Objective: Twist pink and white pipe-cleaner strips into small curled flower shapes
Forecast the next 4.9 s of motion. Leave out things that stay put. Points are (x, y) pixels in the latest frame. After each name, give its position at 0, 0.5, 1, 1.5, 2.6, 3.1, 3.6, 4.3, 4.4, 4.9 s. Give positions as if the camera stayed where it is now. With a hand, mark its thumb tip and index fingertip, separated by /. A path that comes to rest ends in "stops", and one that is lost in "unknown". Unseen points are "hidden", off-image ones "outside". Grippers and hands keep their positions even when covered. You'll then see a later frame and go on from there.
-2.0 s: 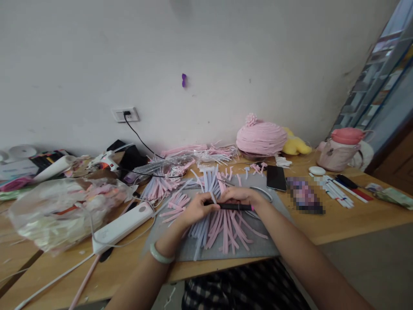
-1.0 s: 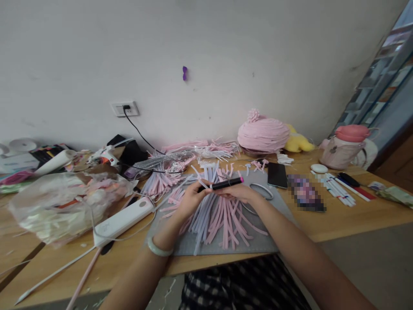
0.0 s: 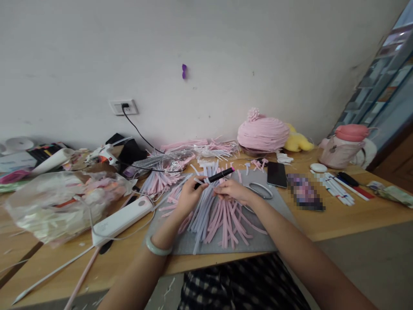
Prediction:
black marker pen with pink end: (215, 177) (221, 196) (216, 177) (223, 197) (218, 175) (216, 186) (215, 183) (211, 183) (211, 181) (196, 185)
lavender-white pipe-cleaner strip: (207, 181) (212, 194) (210, 182) (215, 196) (212, 179) (213, 189) (212, 186) (208, 185) (209, 182) (210, 170)
left hand: (206, 184)/(208, 180) (211, 197)/(215, 194) (206, 185)/(207, 180) (213, 197)/(216, 193) (209, 185)/(211, 181) (212, 190)/(210, 191) (209, 186)/(210, 191) (203, 178)/(207, 187) (198, 175)/(203, 183) (194, 179)/(193, 178)
right hand: (212, 191)/(214, 198) (219, 190)/(223, 195) (211, 188)/(212, 194) (219, 188)/(217, 190) (213, 184)/(214, 182) (217, 190)/(216, 189) (214, 189)/(215, 189) (215, 187)/(215, 184) (219, 179)/(219, 174) (232, 167)/(234, 162)

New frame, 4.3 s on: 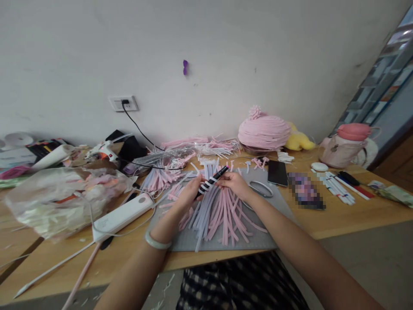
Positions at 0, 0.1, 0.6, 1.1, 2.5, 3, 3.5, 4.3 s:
black marker pen with pink end: (212, 181) (212, 179) (197, 183) (189, 184) stops
lavender-white pipe-cleaner strip: (209, 183) (210, 180) (211, 168) (210, 175) (211, 178) (208, 178) (205, 176) (210, 178)
left hand: (204, 175)/(208, 184) (200, 172)/(204, 181) (195, 176)/(194, 176) (209, 178)/(206, 173) (214, 182)/(211, 176) (215, 182)/(212, 181) (210, 180)/(207, 175) (213, 182)/(209, 177)
right hand: (216, 184)/(216, 182) (220, 177)/(220, 172) (233, 165)/(235, 160) (216, 183)/(217, 182) (218, 177)/(220, 176) (217, 181)/(211, 179) (213, 183)/(213, 182) (214, 185)/(216, 184)

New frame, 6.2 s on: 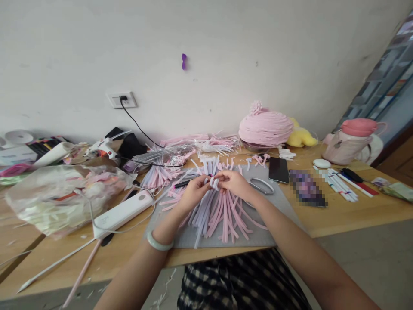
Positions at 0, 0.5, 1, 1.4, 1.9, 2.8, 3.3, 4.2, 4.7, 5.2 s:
lavender-white pipe-cleaner strip: (214, 183) (213, 182) (214, 183) (213, 181) (213, 180) (207, 195) (214, 185) (209, 185) (214, 193) (212, 180)
left hand: (215, 183)/(215, 185) (215, 182)/(215, 184) (217, 181)/(212, 184) (211, 177)/(207, 181) (211, 177)/(207, 181) (211, 187)/(213, 198) (216, 190)/(214, 197) (210, 185)/(205, 191) (214, 191)/(210, 195) (213, 186)/(201, 192)
right hand: (216, 186)/(211, 180) (216, 185)/(212, 180) (216, 189)/(211, 179) (213, 187)/(216, 186) (214, 183)/(216, 180) (216, 188)/(209, 193) (218, 184)/(213, 185) stops

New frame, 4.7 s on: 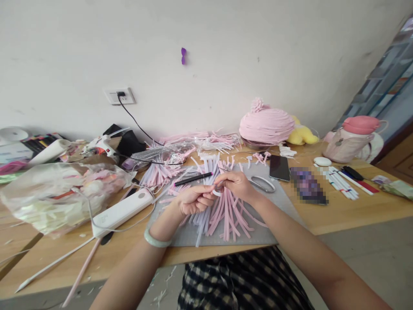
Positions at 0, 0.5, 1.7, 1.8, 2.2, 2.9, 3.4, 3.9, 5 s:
lavender-white pipe-cleaner strip: (216, 191) (213, 178) (214, 188) (215, 188) (217, 180) (215, 179) (215, 174) (215, 175) (216, 180)
left hand: (215, 189)/(211, 193) (214, 184)/(202, 190) (214, 186)/(211, 190) (216, 187)/(211, 190) (213, 188)/(213, 194) (216, 183)/(215, 185) (212, 183)/(212, 187) (211, 181)/(211, 183) (215, 177)/(214, 184)
right hand: (218, 182)/(214, 186) (218, 180)/(214, 183) (220, 182)/(215, 186) (220, 183)/(214, 186) (215, 180)/(217, 182) (216, 178)/(216, 175) (219, 177)/(215, 177) (218, 176)/(217, 176) (218, 182)/(213, 178)

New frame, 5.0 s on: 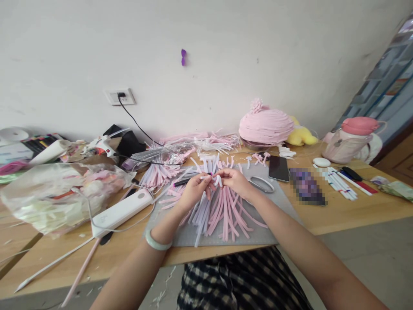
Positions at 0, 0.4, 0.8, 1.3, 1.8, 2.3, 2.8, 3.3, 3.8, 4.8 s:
lavender-white pipe-cleaner strip: (215, 180) (215, 181) (212, 175) (212, 164) (208, 163) (212, 175) (211, 181) (215, 177) (212, 176) (213, 169)
left hand: (214, 177)/(213, 184) (213, 183)/(210, 191) (201, 172)/(198, 186) (189, 167)/(187, 179) (183, 165)/(182, 176) (210, 179)/(213, 178) (209, 184)/(211, 182) (215, 179)/(214, 186) (210, 176)/(208, 182) (193, 174)/(184, 183)
right hand: (217, 182)/(213, 179) (219, 179)/(212, 178) (224, 180)/(218, 177) (239, 158)/(242, 154) (235, 155)/(234, 158) (213, 175)/(215, 177) (213, 181)/(213, 185) (215, 176)/(211, 179) (217, 176)/(213, 179) (233, 167)/(231, 169)

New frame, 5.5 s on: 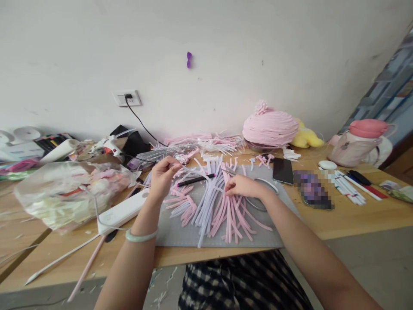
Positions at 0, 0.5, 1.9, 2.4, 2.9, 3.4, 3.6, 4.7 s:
black marker pen with pink end: (196, 179) (196, 179) (188, 169) (188, 163) (188, 165) stops
lavender-white pipe-cleaner strip: (200, 168) (217, 165) (205, 167) (192, 159) (199, 150) (221, 158) (225, 158) (258, 187)
left hand: (179, 164)/(176, 168) (199, 172)/(192, 176) (182, 179)/(182, 176) (190, 169)/(190, 168) (197, 169)/(192, 154) unknown
right hand: (228, 194)/(226, 195) (249, 161)/(242, 156) (222, 176)/(221, 183) (221, 181)/(216, 176) (223, 184)/(215, 174) (218, 180)/(218, 189) (218, 180)/(218, 191) (220, 185)/(221, 191)

